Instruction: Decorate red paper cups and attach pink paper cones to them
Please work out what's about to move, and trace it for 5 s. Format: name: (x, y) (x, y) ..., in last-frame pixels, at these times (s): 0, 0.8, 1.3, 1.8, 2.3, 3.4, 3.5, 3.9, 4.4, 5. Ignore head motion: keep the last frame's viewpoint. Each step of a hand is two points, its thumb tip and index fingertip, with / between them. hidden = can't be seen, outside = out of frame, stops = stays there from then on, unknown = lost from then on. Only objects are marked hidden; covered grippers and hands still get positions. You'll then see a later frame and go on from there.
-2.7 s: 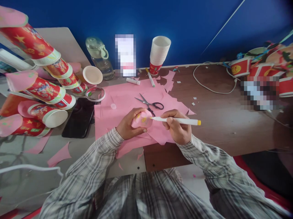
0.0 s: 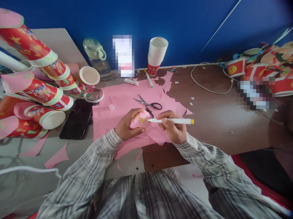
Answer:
right hand: (158, 114)/(155, 121) (159, 115)/(156, 121) (159, 116)/(156, 123) (156, 118)/(154, 125) (156, 119)/(154, 125) (160, 115)/(157, 120) (159, 116)/(157, 122) (155, 122)/(153, 126) unknown

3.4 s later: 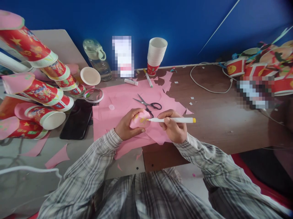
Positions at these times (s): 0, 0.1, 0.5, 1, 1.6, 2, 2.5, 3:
white marker with yellow end: (172, 120) (171, 121) (167, 125) (168, 124) (169, 124) (174, 113) (170, 113) (168, 114)
red paper cup with pink cone top: (140, 120) (140, 120) (140, 120) (140, 120) (140, 120) (140, 121) (132, 111) (108, 102)
left hand: (145, 130)/(142, 110) (145, 130)/(142, 110) (145, 130)/(142, 110) (145, 130)/(142, 110) (145, 130)/(143, 110) (146, 132)/(136, 104) (141, 121)/(117, 93) (115, 106)/(83, 83)
right hand: (160, 115)/(157, 120) (159, 116)/(157, 122) (155, 121)/(153, 126) unknown

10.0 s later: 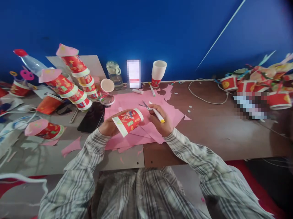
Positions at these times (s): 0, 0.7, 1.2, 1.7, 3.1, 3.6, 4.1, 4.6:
white marker with yellow end: (157, 114) (161, 112) (160, 114) (156, 122) (144, 96) (147, 105) (146, 107) (144, 107)
red paper cup: (128, 121) (127, 108) (127, 101) (127, 101) (130, 103) (130, 104) (130, 104) (128, 103)
pink paper cone: (145, 116) (147, 117) (147, 117) (140, 122) (124, 116) (122, 115) (119, 114) (119, 117)
right hand: (144, 116)/(147, 107) (150, 114)/(152, 107) (148, 117)/(150, 109) (144, 123)/(145, 116) (138, 101)/(139, 95) (139, 108)/(139, 100) (134, 112)/(136, 102) (134, 116)/(135, 104)

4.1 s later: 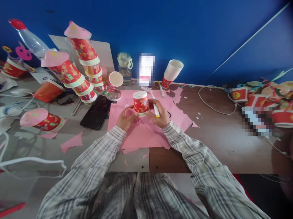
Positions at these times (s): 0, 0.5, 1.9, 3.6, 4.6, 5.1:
white marker with yellow end: (156, 108) (154, 108) (158, 107) (152, 114) (137, 118) (151, 111)
red paper cup: (141, 103) (140, 103) (139, 102) (141, 108) (133, 101) (135, 100)
left hand: (139, 114)/(135, 106) (133, 108)/(134, 109) (134, 112)/(136, 108) (127, 112)/(131, 114) (119, 107)/(130, 105) (123, 108)/(130, 105)
right hand: (143, 112)/(146, 101) (142, 116)/(144, 103) (146, 112)/(150, 102) (138, 122)/(136, 113) (137, 125)/(134, 109) (146, 114)/(147, 107)

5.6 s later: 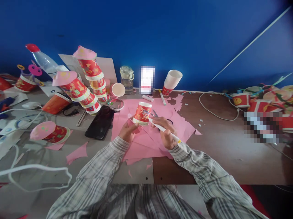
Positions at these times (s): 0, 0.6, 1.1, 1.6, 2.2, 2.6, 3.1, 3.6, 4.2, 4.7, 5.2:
white marker with yellow end: (157, 124) (164, 131) (165, 132) (164, 129) (168, 125) (167, 128) (166, 129) (166, 127) (165, 129) (163, 132) (164, 134)

